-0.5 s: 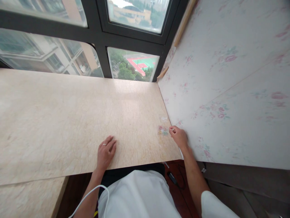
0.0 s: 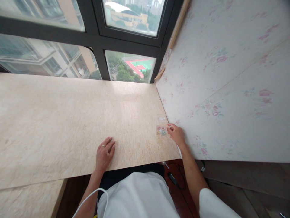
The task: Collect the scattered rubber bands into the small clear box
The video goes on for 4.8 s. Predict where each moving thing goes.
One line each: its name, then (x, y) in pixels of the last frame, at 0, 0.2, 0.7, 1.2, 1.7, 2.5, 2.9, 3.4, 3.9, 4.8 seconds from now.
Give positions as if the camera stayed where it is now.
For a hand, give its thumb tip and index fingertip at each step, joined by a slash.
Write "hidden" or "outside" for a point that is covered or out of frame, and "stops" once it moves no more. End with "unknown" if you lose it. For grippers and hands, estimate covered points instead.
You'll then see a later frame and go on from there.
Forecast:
small clear plastic box: (161, 130) (161, 130) (156, 132) stops
clear plastic lid: (162, 119) (162, 119) (162, 119) (160, 119) (152, 117) (147, 139) (150, 136) (156, 135) (159, 133) (157, 133)
bunch of colorful rubber bands: (161, 131) (161, 131) (156, 132) (154, 134) (154, 134) hidden hidden hidden (157, 135) (155, 134)
left hand: (114, 145)/(115, 142) (114, 146)/(115, 142) (114, 146)/(115, 142) (114, 146)/(115, 142) (113, 145)/(115, 142) (141, 141)/(145, 128) (145, 146)/(143, 127) (151, 141)/(147, 129) (156, 139)/(153, 128) (154, 139)/(151, 129)
right hand: (168, 127)/(166, 124) (162, 126)/(163, 121) (153, 133)/(155, 125) (157, 121)/(161, 117) (156, 116)/(150, 117) (149, 126)/(142, 136) (156, 126)/(147, 130) (158, 139)/(153, 128) (161, 137)/(159, 125) (159, 137)/(157, 125)

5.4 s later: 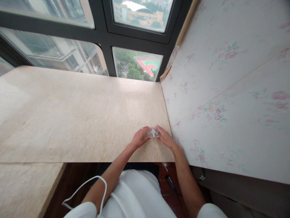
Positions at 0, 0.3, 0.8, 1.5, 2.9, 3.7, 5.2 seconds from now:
small clear plastic box: (153, 133) (153, 133) (152, 133) (159, 131) (157, 133) (157, 133) (139, 131)
clear plastic lid: (153, 132) (153, 132) (153, 133) (159, 131) (157, 132) (157, 132) (139, 130)
bunch of colorful rubber bands: (153, 134) (153, 133) (152, 134) (159, 132) (157, 133) (157, 133) (138, 131)
left hand: (150, 138)/(150, 128) (150, 138)/(150, 128) (150, 138)/(149, 128) (157, 136)/(157, 125) (103, 142)/(106, 140) (106, 145)/(111, 141) (119, 142)/(120, 135)
right hand: (157, 137)/(155, 125) (156, 137)/(155, 125) (156, 137)/(156, 125) (162, 135)/(164, 125) (131, 139)/(133, 149) (132, 138)/(133, 148) (137, 135)/(139, 121)

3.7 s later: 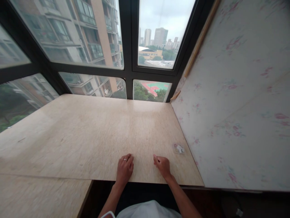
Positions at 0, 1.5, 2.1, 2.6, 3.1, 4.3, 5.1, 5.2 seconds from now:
small clear plastic box: (179, 149) (162, 147) (141, 151) (137, 154) (136, 158) (98, 146) (98, 145) (107, 143)
clear plastic lid: (179, 148) (163, 145) (142, 150) (138, 152) hidden (166, 153) (171, 150) (174, 150)
bunch of colorful rubber bands: (179, 150) (162, 147) (142, 152) (137, 154) (137, 158) (100, 147) stops
left hand: (131, 161)/(135, 158) (146, 157)/(145, 151) (143, 153)/(141, 144) (136, 158)/(134, 145) (133, 160)/(134, 145) (104, 146)/(99, 140) (96, 142)/(96, 138) (107, 142)/(106, 137)
right hand: (155, 155)/(155, 166) (162, 150)/(161, 137) (145, 154)/(142, 150) (139, 157)/(139, 154) unknown

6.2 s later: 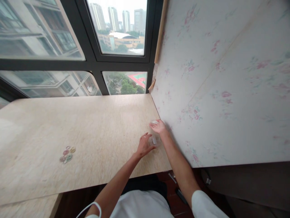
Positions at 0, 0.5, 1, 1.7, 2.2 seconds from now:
left hand: (155, 148)/(153, 136) (158, 145)/(155, 134) (137, 145)/(131, 134) (80, 148)/(77, 144) (77, 147)/(76, 150)
right hand: (157, 121)/(153, 120) (156, 122)/(154, 122) (156, 136)/(155, 133) (126, 156)/(127, 155) (124, 156)/(125, 155)

